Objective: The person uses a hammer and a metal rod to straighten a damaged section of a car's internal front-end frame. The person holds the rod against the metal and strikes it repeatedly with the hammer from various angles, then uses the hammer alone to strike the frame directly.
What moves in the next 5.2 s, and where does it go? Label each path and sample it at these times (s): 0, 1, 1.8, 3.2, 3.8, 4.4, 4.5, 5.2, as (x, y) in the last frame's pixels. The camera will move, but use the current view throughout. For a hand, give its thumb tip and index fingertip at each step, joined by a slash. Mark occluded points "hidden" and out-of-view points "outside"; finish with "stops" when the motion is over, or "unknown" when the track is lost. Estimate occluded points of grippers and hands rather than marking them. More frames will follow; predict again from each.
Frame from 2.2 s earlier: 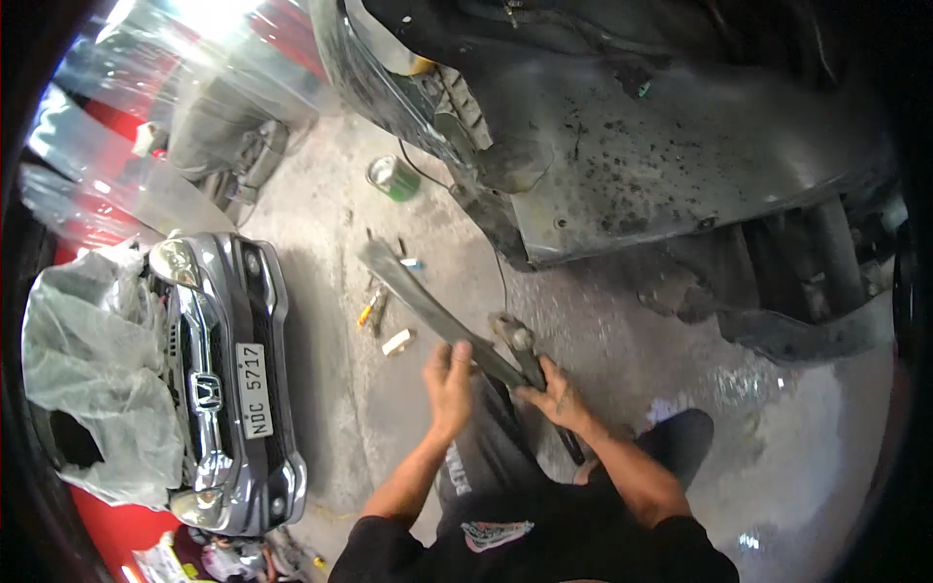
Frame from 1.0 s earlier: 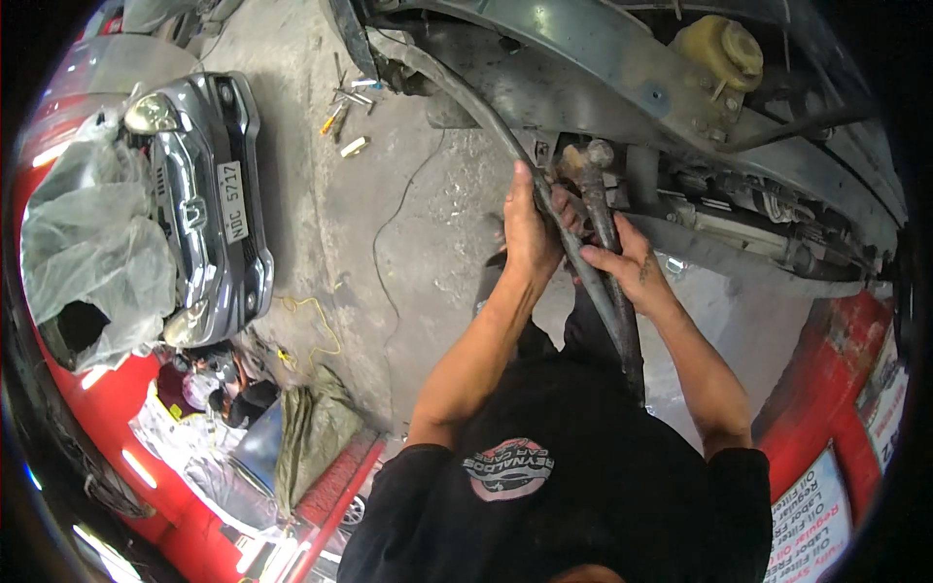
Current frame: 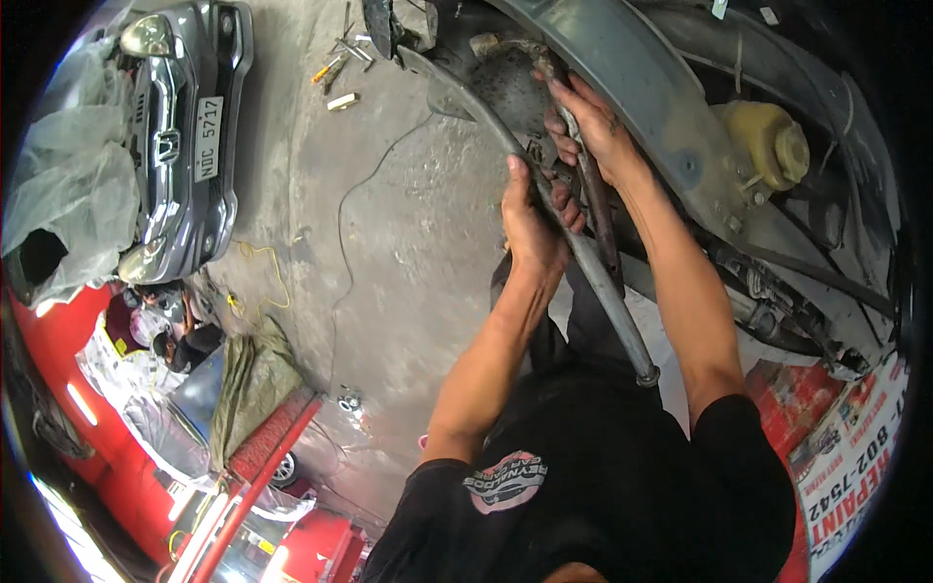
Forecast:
curved metal pry rod: (539, 185) (535, 177) (539, 176) (548, 174) (544, 170) (557, 157) (533, 171) (528, 168)
ball-peen hammer: (577, 146) (580, 142) (576, 139) (563, 154) (578, 157) (514, 168) (504, 170) (585, 157)
left hand: (505, 154)/(548, 173) (507, 156)/(550, 176) (510, 156)/(553, 176) (525, 149)/(553, 154) (525, 150)/(546, 162) (529, 147)/(552, 152) (510, 147)/(534, 150) (533, 156)/(550, 177)
right hand: (552, 83)/(536, 82) (559, 82)/(537, 86) (566, 81)/(542, 90) (518, 91)/(511, 87) (530, 80)/(527, 101) (524, 115)/(508, 122) (514, 149)/(495, 157) (554, 114)/(546, 109)

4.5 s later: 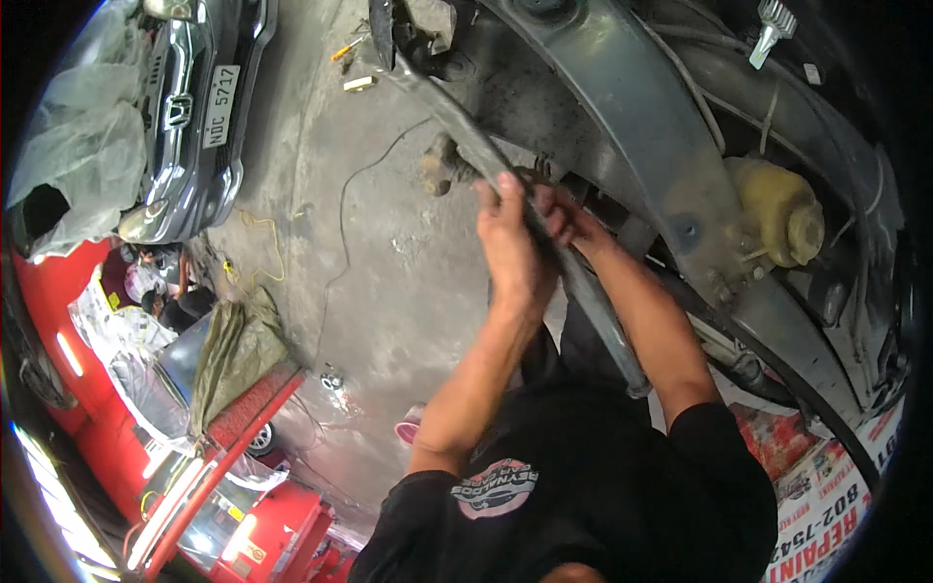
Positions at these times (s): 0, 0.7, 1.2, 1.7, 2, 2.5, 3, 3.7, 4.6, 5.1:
curved metal pry rod: (528, 200) (524, 195) (525, 198) (516, 192) (514, 199) (515, 193) (511, 212) (506, 204) (501, 209) (474, 164)
ball-peen hammer: (503, 187) (586, 187) (580, 161) (590, 161) (565, 184) (583, 157) (578, 171) (584, 173) (565, 180) (568, 168)
left hand: (507, 172)/(532, 177) (530, 183)/(545, 206) (524, 176)/(540, 210) (511, 176)/(534, 216) (517, 183)/(535, 223) (517, 173)/(537, 213) (511, 205)/(529, 230) (510, 188)/(522, 205) (511, 193)/(513, 211) (471, 168)/(487, 196)
right hand: (515, 167)/(496, 172) (560, 139)/(553, 131) (551, 97)/(538, 103) (575, 79)/(560, 92) (534, 114)/(534, 135) (578, 83)/(556, 97) (546, 104)/(538, 116) (571, 101)/(555, 108) (515, 115)/(521, 121) (536, 100)/(525, 110)

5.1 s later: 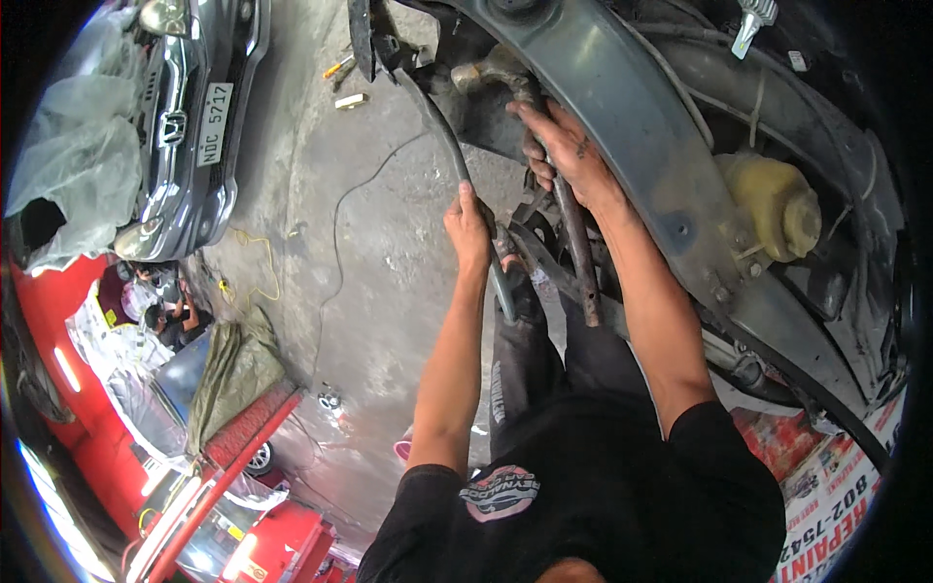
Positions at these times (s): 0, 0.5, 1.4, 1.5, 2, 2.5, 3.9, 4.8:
ball-peen hammer: (557, 175) (536, 152) (560, 157) (535, 170) (555, 161) (563, 185) (580, 190) (590, 173)
left hand: (461, 179)/(478, 207) (469, 172)/(488, 196) (458, 178)/(473, 201) (460, 176)/(475, 201) (465, 176)/(479, 204) (477, 176)/(488, 194) stops
right hand: (522, 106)/(512, 117) (490, 81)/(484, 101) (553, 83)/(531, 96) (525, 89)/(514, 108) (531, 93)/(522, 112) (527, 128)/(529, 141) (531, 147)/(544, 152) (526, 254)/(526, 233)

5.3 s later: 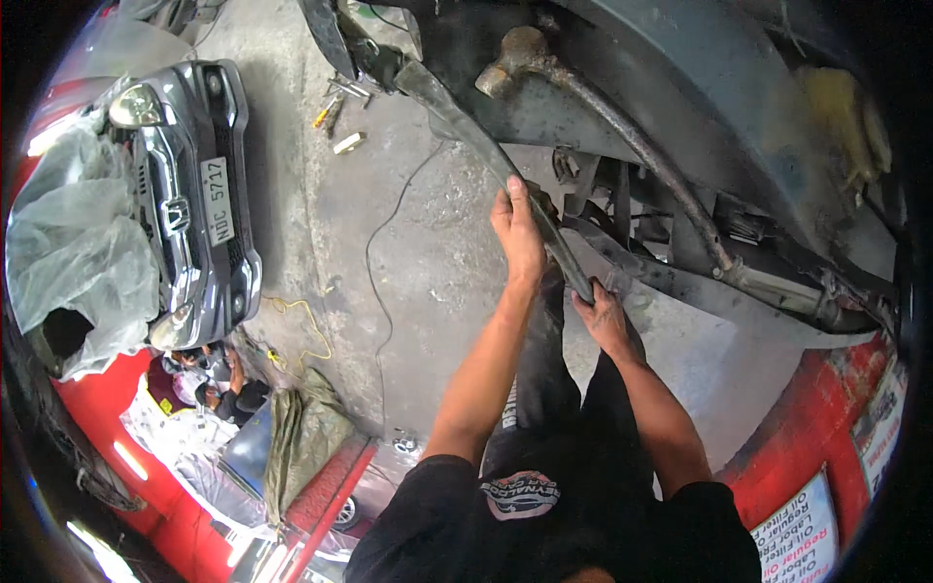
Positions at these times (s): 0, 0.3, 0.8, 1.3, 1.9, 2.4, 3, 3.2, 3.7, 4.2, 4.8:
curved metal pry rod: (503, 168) (503, 161) (506, 153) (505, 151) (508, 154) (508, 153) (509, 153) (506, 152) (508, 145) stops
left hand: (511, 174)/(533, 188) (497, 138)/(508, 153) (482, 122)/(507, 144) (484, 122)/(507, 144) (485, 121)/(505, 145) (488, 121)/(506, 145) (486, 124)/(507, 147) (486, 125)/(508, 147) (488, 124)/(509, 146) (488, 121)/(506, 143) (491, 122)/(509, 136)
right hand: (573, 293)/(585, 284) (576, 271)/(591, 259) (579, 264)/(591, 248) (578, 263)/(590, 248) (577, 267)/(588, 254) (578, 265)/(588, 252) (578, 265)/(585, 249) (578, 265)/(585, 251) (583, 261)/(592, 254) (581, 260)/(591, 250) (581, 258)/(591, 246)

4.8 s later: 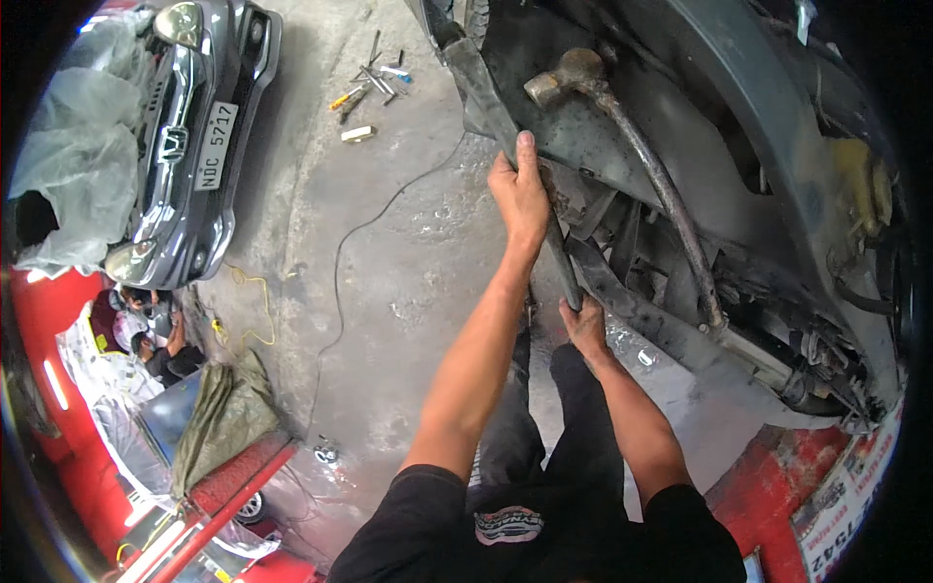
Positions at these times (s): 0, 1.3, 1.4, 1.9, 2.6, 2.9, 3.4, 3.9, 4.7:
curved metal pry rod: (525, 163) (542, 152) (542, 153) (530, 150) (515, 159) (499, 147) (519, 150) (504, 178) (533, 220)
ball-peen hammer: (656, 172) (674, 174) (673, 178) (606, 192) (560, 190) (526, 175) (536, 153) (590, 214) (653, 255)
left hand: (522, 133)/(532, 153) (547, 145)/(559, 164) (547, 146)/(558, 167) (536, 148)/(547, 168) (521, 154)/(532, 177) (519, 166)/(530, 184) (528, 162)/(538, 180) (510, 181)/(513, 200) (526, 156)/(540, 182)
right hand: (560, 299)/(572, 291) (653, 168)/(673, 152) (652, 181)/(677, 169) (569, 184)/(591, 168) (527, 187)/(542, 191) (490, 164)/(509, 166) (502, 155)/(525, 160) (567, 188)/(576, 207) (640, 205)/(634, 213)

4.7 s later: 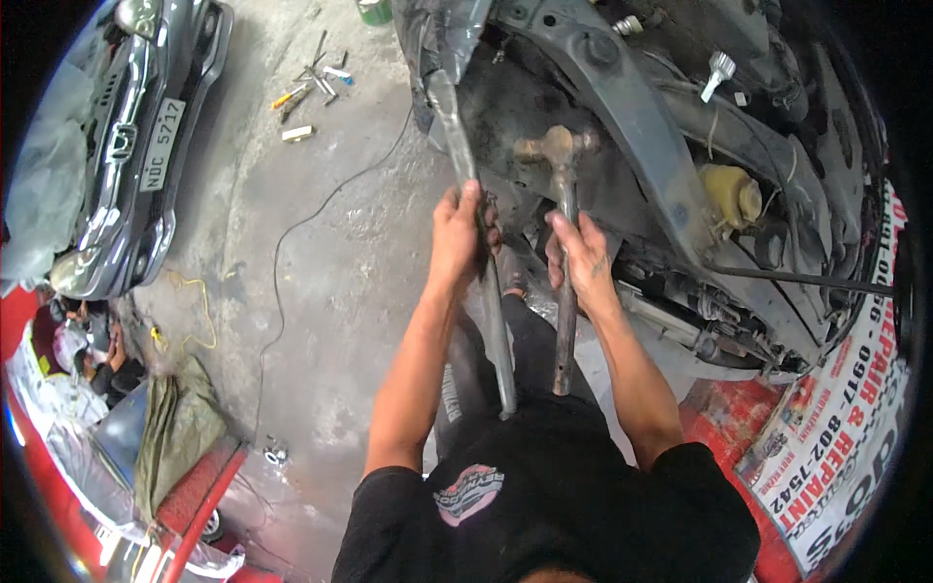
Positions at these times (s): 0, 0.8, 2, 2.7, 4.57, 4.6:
curved metal pry rod: (480, 226) (511, 252) (526, 244) (527, 238) (507, 215) (507, 217)
ball-peen hammer: (567, 248) (553, 208) (578, 203) (587, 196) (594, 204) (597, 206)
left hand: (477, 179)/(485, 197) (487, 195)/(508, 205) (498, 208)/(536, 232) (503, 209)/(540, 232) (497, 206)/(526, 226) (499, 208)/(524, 226)
right hand: (558, 215)/(553, 219) (531, 142)/(511, 151) (572, 128)/(550, 144) (568, 127)/(545, 145) (576, 136)/(551, 154) (577, 139)/(553, 156)

